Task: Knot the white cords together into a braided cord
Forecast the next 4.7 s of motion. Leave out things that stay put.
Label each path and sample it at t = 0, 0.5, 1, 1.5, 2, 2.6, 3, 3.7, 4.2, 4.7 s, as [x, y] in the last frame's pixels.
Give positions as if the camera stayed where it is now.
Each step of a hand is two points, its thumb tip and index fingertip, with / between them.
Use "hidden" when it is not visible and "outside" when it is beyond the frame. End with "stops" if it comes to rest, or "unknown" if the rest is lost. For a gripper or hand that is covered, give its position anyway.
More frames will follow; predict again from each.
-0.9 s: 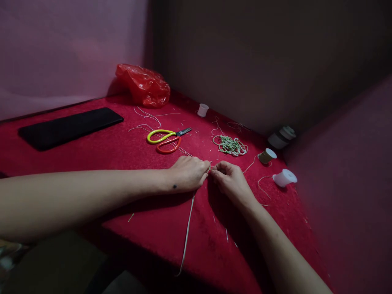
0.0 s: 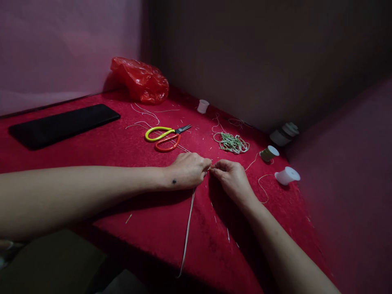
left hand: [206, 169]/[205, 173] [207, 170]/[204, 174] [209, 172]/[210, 176] [221, 189]/[224, 187] [183, 132]/[179, 140] [207, 157]/[204, 161] [206, 163]/[203, 167] [213, 164]/[210, 161] [203, 189]/[197, 192] [205, 190]/[196, 193]
right hand: [213, 169]/[210, 172] [214, 172]/[213, 175] [218, 173]/[219, 180] [216, 169]/[215, 170] [219, 170]/[218, 172] [222, 169]/[222, 172] [221, 172]/[217, 167] [217, 169]/[219, 175] [259, 160]/[262, 159] unknown

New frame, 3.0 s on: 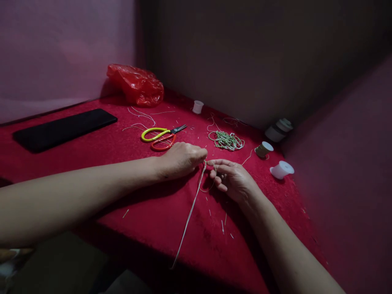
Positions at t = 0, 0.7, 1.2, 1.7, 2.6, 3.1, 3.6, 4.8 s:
left hand: [200, 159]/[197, 164] [206, 160]/[203, 158] [197, 185]/[192, 188] [198, 186]/[191, 189] [200, 167]/[199, 169] [198, 167]/[199, 170] [197, 167]/[199, 172] [201, 167]/[198, 171]
right hand: [214, 167]/[210, 163] [210, 165]/[213, 171] [251, 155]/[253, 154] unknown

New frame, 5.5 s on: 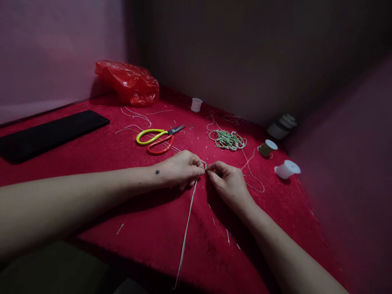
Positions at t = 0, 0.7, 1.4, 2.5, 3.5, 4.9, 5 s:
left hand: [205, 172]/[202, 179] [203, 173]/[196, 181] [202, 174]/[197, 181] [201, 175]/[198, 181] [201, 176]/[198, 181] [166, 141]/[158, 146] [169, 157]/[165, 161]
right hand: [210, 172]/[206, 173] [209, 172]/[206, 172] [210, 171]/[207, 171] [211, 171]/[206, 167] [210, 173]/[207, 175] [220, 167]/[224, 173] [220, 168]/[223, 173]

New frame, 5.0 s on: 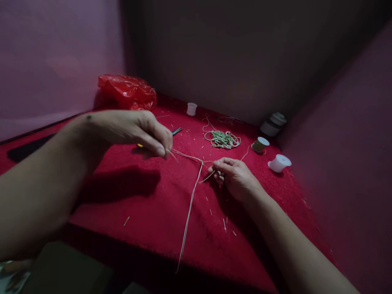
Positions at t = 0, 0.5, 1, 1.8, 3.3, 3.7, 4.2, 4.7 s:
left hand: [167, 155]/[163, 159] [191, 164]/[186, 166] [191, 164]/[188, 170] [199, 168]/[194, 170] [201, 173]/[193, 170] [200, 170]/[196, 173] [198, 169]/[198, 173] [201, 170]/[197, 175]
right hand: [214, 163]/[217, 168] [215, 174]/[207, 172] [209, 171]/[202, 168] [202, 168]/[200, 171] [238, 166]/[234, 165] [209, 167]/[206, 169] [212, 168]/[206, 169] [211, 170]/[207, 174]

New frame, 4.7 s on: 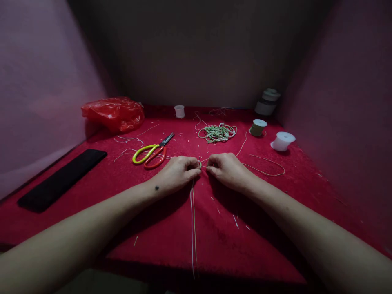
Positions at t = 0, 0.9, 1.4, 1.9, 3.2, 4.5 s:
left hand: [200, 171]/[197, 177] [213, 180]/[214, 173] [215, 182]/[216, 179] [154, 143]/[159, 151] [199, 166]/[199, 168] [198, 168]/[200, 170]
right hand: [210, 168]/[208, 172] [206, 171]/[203, 170] [207, 168]/[204, 167] [212, 165]/[216, 167] [205, 167]/[203, 169] [207, 172]/[200, 171]

